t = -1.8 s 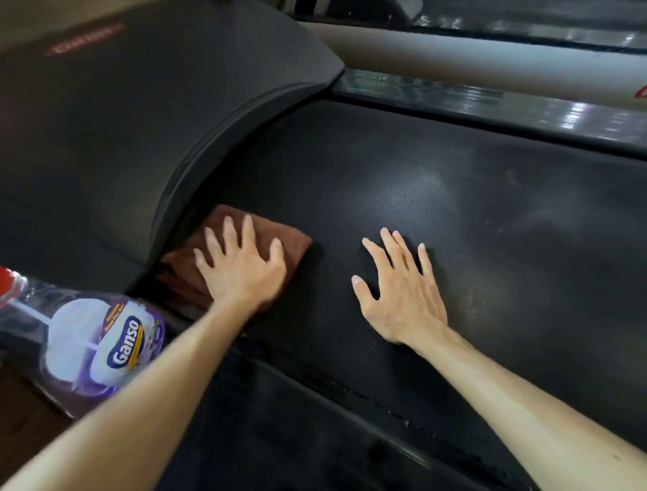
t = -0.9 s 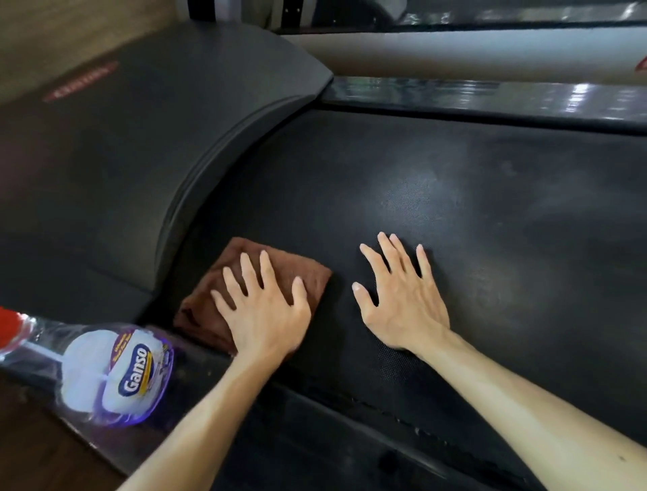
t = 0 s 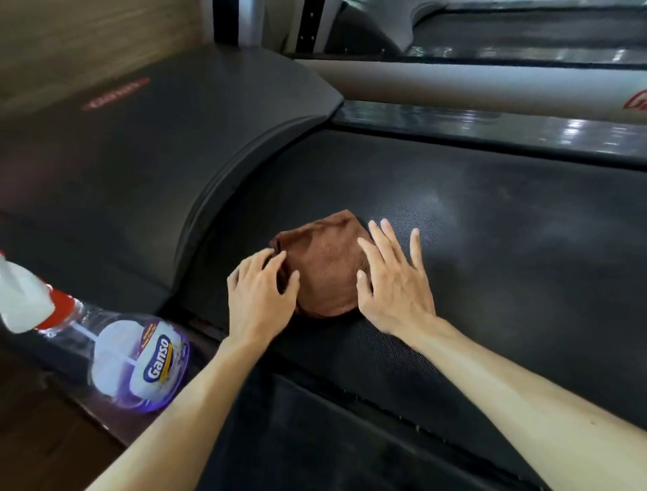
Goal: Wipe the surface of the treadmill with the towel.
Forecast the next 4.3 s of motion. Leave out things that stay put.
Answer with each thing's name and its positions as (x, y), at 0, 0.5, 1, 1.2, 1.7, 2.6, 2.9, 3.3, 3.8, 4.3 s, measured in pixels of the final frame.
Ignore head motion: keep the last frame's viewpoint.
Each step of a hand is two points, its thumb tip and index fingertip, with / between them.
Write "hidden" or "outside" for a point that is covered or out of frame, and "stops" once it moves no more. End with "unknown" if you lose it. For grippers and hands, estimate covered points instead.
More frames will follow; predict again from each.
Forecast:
brown folded towel: (322, 263) (385, 271) (419, 255) (414, 233) (411, 229) (420, 175) (443, 192) (418, 190) (396, 184) (347, 169)
left hand: (292, 272)/(281, 254) (319, 269)/(316, 243) (338, 228)/(315, 203) (338, 228)/(318, 203) (338, 231)/(319, 203) stops
right hand: (360, 267)/(365, 235) (373, 266)/(386, 234) (386, 228)/(433, 211) (378, 214)/(416, 194) (381, 227)/(404, 200) (390, 163)/(423, 148) (408, 184)/(440, 161) (386, 192)/(401, 163) (363, 195)/(369, 165) (321, 179)/(321, 154)

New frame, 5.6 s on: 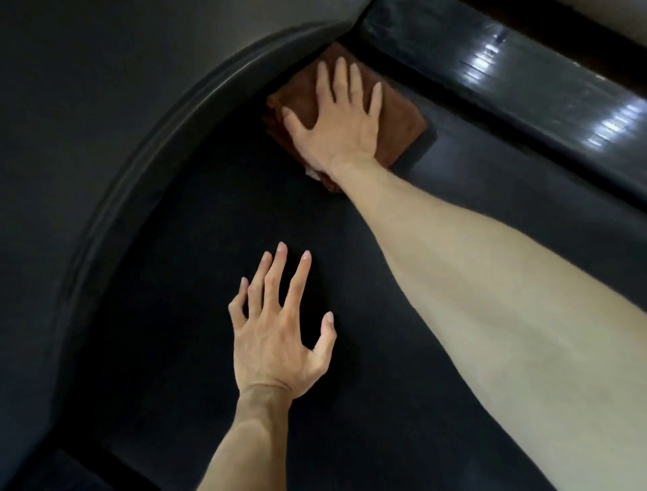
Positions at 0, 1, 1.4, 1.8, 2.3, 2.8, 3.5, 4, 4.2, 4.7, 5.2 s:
brown folded towel: (345, 117) (427, 232) (418, 222) (448, 252) (457, 370) (455, 468) (350, 332) (374, 420) outside outside outside
left hand: (327, 314)/(301, 257) (325, 314)/(301, 257) (326, 315)/(302, 257) (324, 315)/(301, 258) (326, 313)/(305, 260) (326, 324)/(301, 265) (167, 398)/(121, 359) (234, 401)/(207, 353) (349, 424)/(345, 370) outside/(499, 425) outside/(490, 414)
right hand: (286, 110)/(322, 62) (378, 227)/(407, 172) (370, 226)/(392, 168) (398, 245)/(433, 192) (402, 361)/(434, 301) (402, 472)/(416, 386) (279, 345)/(299, 278) (316, 436)/(332, 359) outside outside outside

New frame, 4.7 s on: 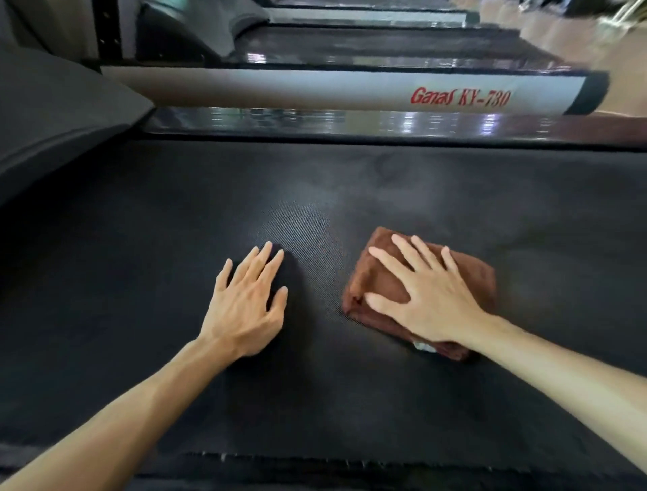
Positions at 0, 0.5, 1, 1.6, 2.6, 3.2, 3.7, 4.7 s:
brown folded towel: (420, 294) (420, 286) (438, 319) (412, 275) (378, 278) (388, 229) (370, 209) (336, 195)
left hand: (282, 288)/(279, 247) (283, 286)/(274, 246) (284, 288)/(273, 248) (286, 288)/(274, 248) (286, 287)/(276, 250) (287, 288)/(277, 249) (285, 227)/(265, 199) (287, 223)/(260, 193)
right hand: (371, 295)/(377, 245) (375, 287)/(375, 239) (391, 328)/(381, 269) (368, 284)/(366, 231) (346, 262)/(374, 220) (350, 217)/(371, 192) (325, 210)/(345, 182) (301, 199)/(304, 175)

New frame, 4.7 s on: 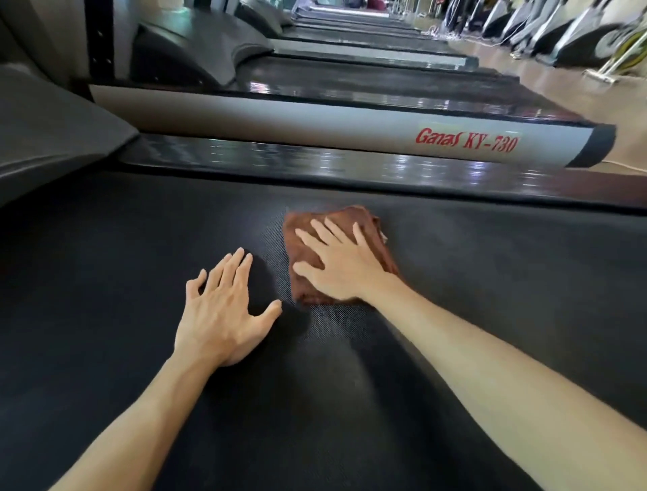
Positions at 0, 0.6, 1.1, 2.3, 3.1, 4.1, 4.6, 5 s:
brown folded towel: (339, 255) (360, 232) (336, 215) (354, 247) (305, 273) (309, 361) (494, 372) (598, 418)
left hand: (277, 298)/(247, 250) (276, 296)/(245, 248) (278, 294)/(245, 246) (279, 299)/(245, 252) (101, 384)/(86, 327) (156, 443)/(159, 358) (435, 423)/(394, 325) (446, 437)/(410, 343)
right hand: (297, 260)/(302, 228) (321, 224)/(333, 205) (302, 206)/(315, 191) (304, 242)/(326, 216) (255, 269)/(271, 238) (239, 374)/(252, 312) (435, 360)/(440, 309) (526, 392)/(529, 336)

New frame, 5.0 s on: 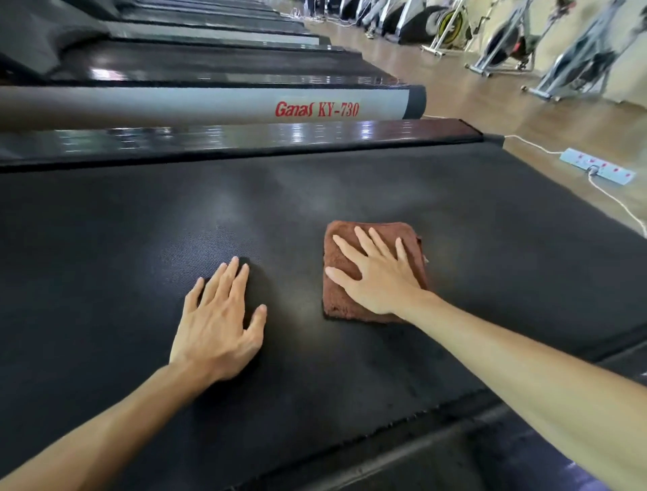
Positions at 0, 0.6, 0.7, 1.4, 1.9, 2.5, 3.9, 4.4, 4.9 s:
brown folded towel: (375, 271) (335, 315) (340, 314) (188, 333) (252, 357) (248, 358) (422, 306) (411, 275) (383, 245)
left hand: (261, 305)/(244, 259) (272, 287)/(258, 252) (318, 293)/(315, 264) (240, 335)/(207, 277) (276, 371)/(261, 296) (182, 340)/(178, 272) (300, 297)/(268, 253) (295, 291)/(268, 251) (292, 292)/(263, 251)
right hand: (329, 268)/(335, 234) (326, 261)/(327, 236) (376, 244)/(364, 222) (333, 271)/(313, 251) (279, 310)/(262, 298) (228, 326)/(216, 295) (374, 302)/(380, 258) (362, 267)/(373, 235) (339, 237)/(354, 212)

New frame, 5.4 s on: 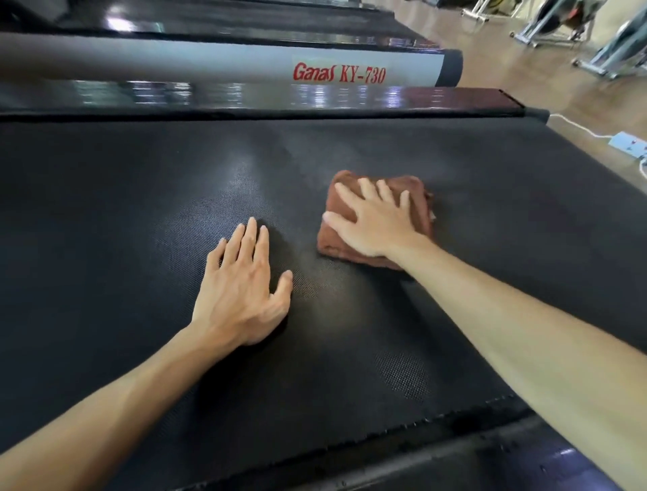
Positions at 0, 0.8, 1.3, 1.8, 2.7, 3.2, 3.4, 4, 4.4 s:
brown folded towel: (375, 220) (375, 217) (348, 204) (334, 187) (308, 151) (295, 164) (330, 157) (299, 168) (291, 149)
left hand: (288, 270)/(261, 224) (288, 269)/(260, 223) (259, 225)/(234, 193) (248, 211)/(219, 180) (239, 210)/(219, 178) stops
right hand: (326, 215)/(339, 185) (337, 204)/(337, 182) (307, 194)/(313, 174) (293, 178)/(302, 160) (269, 142)/(282, 133) (259, 156)/(264, 142) (295, 144)/(308, 135) (263, 164)/(262, 147) (251, 143)/(258, 131)

